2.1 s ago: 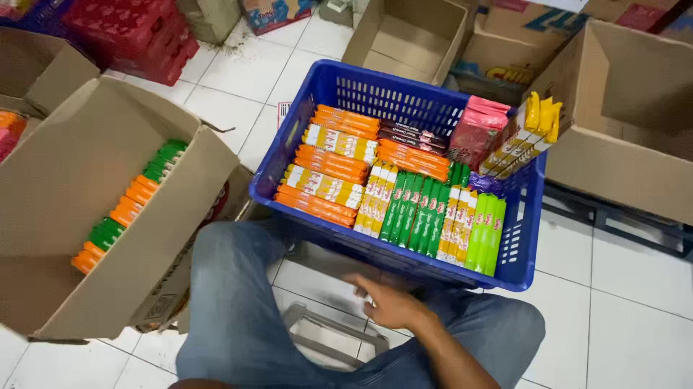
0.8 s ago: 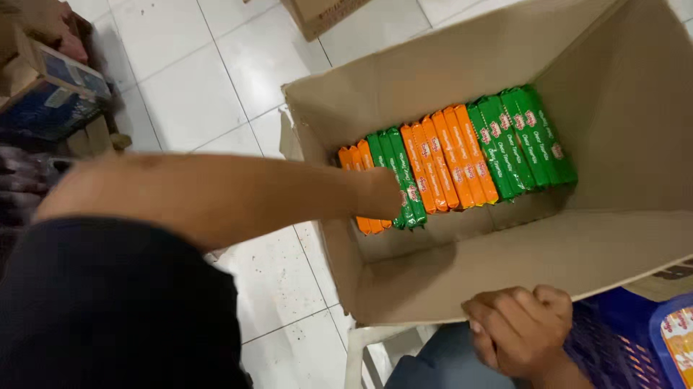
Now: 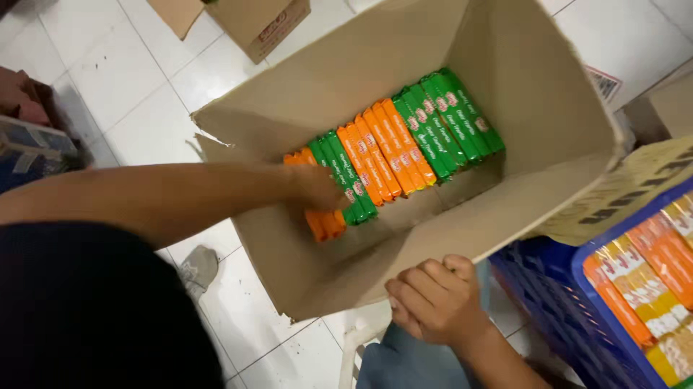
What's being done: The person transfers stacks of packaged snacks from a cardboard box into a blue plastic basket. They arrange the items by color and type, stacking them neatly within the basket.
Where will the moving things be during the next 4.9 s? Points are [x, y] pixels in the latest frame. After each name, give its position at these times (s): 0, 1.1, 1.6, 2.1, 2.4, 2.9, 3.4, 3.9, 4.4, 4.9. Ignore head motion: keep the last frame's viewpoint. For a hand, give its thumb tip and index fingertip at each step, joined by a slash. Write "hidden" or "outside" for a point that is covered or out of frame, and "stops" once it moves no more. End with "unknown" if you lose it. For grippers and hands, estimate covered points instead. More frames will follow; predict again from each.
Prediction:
orange wafer pack stack: [314, 197] outside outside stops
green wafer pack stack: [344, 176] [344, 176] [344, 176] [340, 180] [333, 188] [450, 162] outside outside outside outside
large open cardboard box: [406, 157] [395, 258] [388, 184] [384, 157] [386, 163] [394, 183] stops
left hand: [335, 207]/[337, 209] [405, 339]/[419, 295] [337, 202]/[348, 186] [356, 215]/[384, 210] [339, 225]/[370, 217] [397, 190]/[434, 127] outside outside [359, 195]/[378, 174] [373, 208]/[392, 205]
right hand: [392, 299]/[390, 292] outside [473, 295]/[468, 256] [418, 297]/[410, 289] [416, 305]/[410, 293] [479, 376]/[491, 346] outside outside [440, 270]/[447, 247] [453, 315]/[461, 290]

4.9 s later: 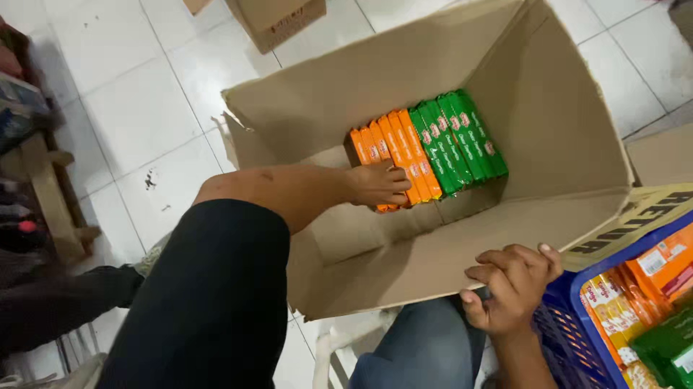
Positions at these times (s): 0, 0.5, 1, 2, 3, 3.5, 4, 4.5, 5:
orange Tango wafer pack stack: [374, 160] [369, 167] [491, 136] outside hidden hidden outside outside outside
orange yellow-edged wafer pack stack: [412, 156] [412, 156] [412, 156] [412, 156] [402, 168] [408, 176] outside outside outside
large open cardboard box: [428, 162] [429, 159] [434, 195] [434, 195] [446, 154] [471, 169] hidden hidden hidden
left hand: [374, 200]/[395, 199] [370, 195]/[390, 194] [492, 180]/[483, 116] outside/[457, 380] [413, 201]/[425, 199] [419, 200]/[445, 169] unknown
right hand: [469, 298]/[471, 278] [471, 293]/[472, 273] [491, 284]/[520, 260] outside [510, 277]/[492, 258] [509, 273]/[503, 258] outside outside outside

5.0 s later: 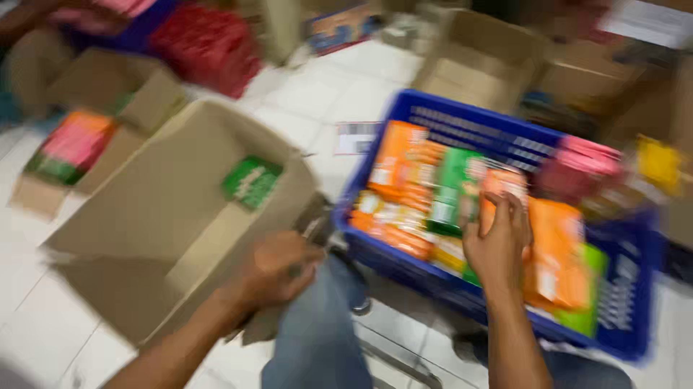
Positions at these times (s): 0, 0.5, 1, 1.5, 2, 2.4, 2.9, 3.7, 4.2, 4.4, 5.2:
orange Tango wafer pack stack: [502, 200] [506, 207] [509, 213] [512, 219] stops
green wafer pack stack: [245, 188] [245, 188] [250, 207] [225, 158] [511, 221] [629, 277] [620, 281] hidden hidden hidden [638, 295]
green wafer pack stack: [260, 175] [260, 175] [260, 175] [260, 175] [260, 175] [260, 175] [260, 175] [273, 180] [274, 193] [269, 197] [539, 299]
large open cardboard box: [184, 227] [182, 207] [199, 208] [213, 215] [213, 215] [213, 215] [213, 215] [188, 217] [191, 206] [190, 214] [257, 251]
left hand: [324, 265]/[326, 265] [258, 229]/[266, 195] [268, 221]/[274, 213] [234, 188]/[218, 158] [516, 270]/[487, 210] [497, 344]/[504, 314] [404, 354]/[437, 317] [265, 198]/[286, 177] [270, 201]/[282, 190] [254, 211]/[252, 195] [562, 346]/[534, 264]
right hand: [475, 233]/[488, 206] [290, 243]/[274, 235] [297, 248]/[288, 246] [287, 248]/[280, 227] [466, 276]/[546, 247] [595, 304]/[654, 286] [591, 301]/[645, 290] [265, 267]/[270, 249] [277, 273]/[281, 257] [281, 276]/[278, 253] [533, 351]/[639, 318]

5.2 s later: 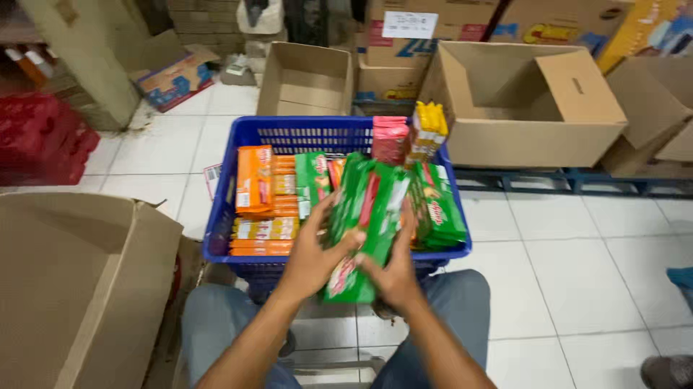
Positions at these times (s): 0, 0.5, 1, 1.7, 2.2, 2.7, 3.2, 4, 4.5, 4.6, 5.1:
green wafer pack stack: [363, 227] [405, 196] stops
large open cardboard box: [76, 290] outside [3, 326] [84, 200] [88, 152] [181, 162] [200, 164] stops
blue plastic basket: [338, 197] [338, 197] [338, 197] [338, 197] [338, 197] [338, 197] [338, 197] [338, 197] [361, 193] [361, 190] [352, 193]
left hand: [361, 243]/[334, 201] [172, 340]/[153, 327] outside [16, 326]/[13, 327] [144, 176]/[130, 188] [208, 213]/[204, 221] [190, 204]/[188, 211] [204, 178]/[207, 192] [239, 216]/[236, 206] [240, 208]/[235, 209] [231, 220]/[225, 212]
right hand: [355, 259]/[406, 205] [391, 213]/[397, 186] [216, 305]/[199, 276] [191, 279]/[188, 227] [161, 202]/[168, 172] [174, 202]/[172, 182] [171, 197]/[170, 194] [184, 214]/[197, 220] unknown

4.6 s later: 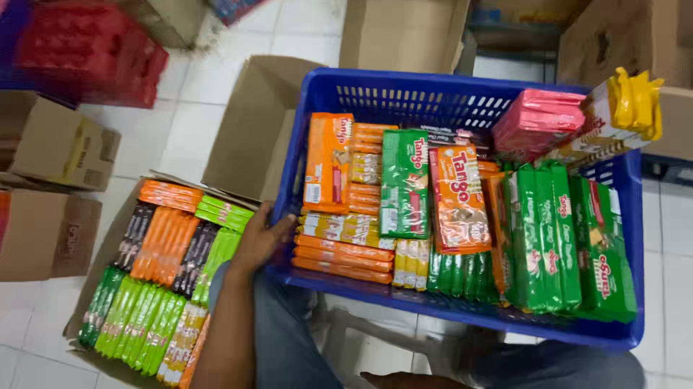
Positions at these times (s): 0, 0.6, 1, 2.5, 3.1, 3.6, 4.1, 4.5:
orange yellow-edged wafer pack stack: [498, 236] [498, 236] [498, 236] [512, 233] [508, 264] [520, 283] stops
green wafer pack stack: [602, 249] [602, 249] [602, 249] [569, 232] [671, 228] [545, 181] [583, 156] [591, 173]
blue plastic basket: [457, 205] [443, 206] [440, 223] stops
left hand: [293, 222]/[288, 221] [281, 234]/[276, 220] [364, 288]/[367, 258] [503, 332]/[542, 281] [509, 346]/[523, 308] [600, 249]/[590, 199] [622, 220]/[604, 162] [601, 224]/[592, 166]

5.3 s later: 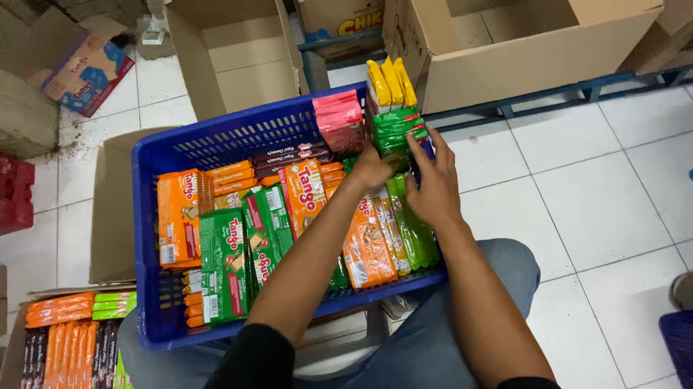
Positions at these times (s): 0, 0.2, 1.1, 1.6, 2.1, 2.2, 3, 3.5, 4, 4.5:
orange yellow-edged wafer pack stack: [366, 241] [366, 241] [366, 241] [361, 233] [363, 232] [363, 233] [380, 225] stops
pink wafer pack stack: [339, 122] [339, 122] [356, 119] [357, 118] [352, 119] [354, 119] [353, 116] [344, 106] stops
left hand: [392, 175]/[374, 153] [362, 162]/[363, 162] [359, 141]/[340, 96] [341, 144]/[337, 100] [332, 145]/[331, 101] [333, 147]/[334, 100] [330, 145]/[336, 107] [345, 138]/[323, 92] [343, 136]/[321, 98] [344, 133]/[320, 97]
right hand: [408, 180]/[409, 138] [407, 180]/[408, 142] [407, 180]/[411, 142] [341, 235]/[376, 185] [341, 241]/[375, 193] [342, 241]/[375, 193] [382, 155]/[363, 136] [380, 158]/[364, 116] [403, 156]/[389, 120] [408, 130]/[385, 99]

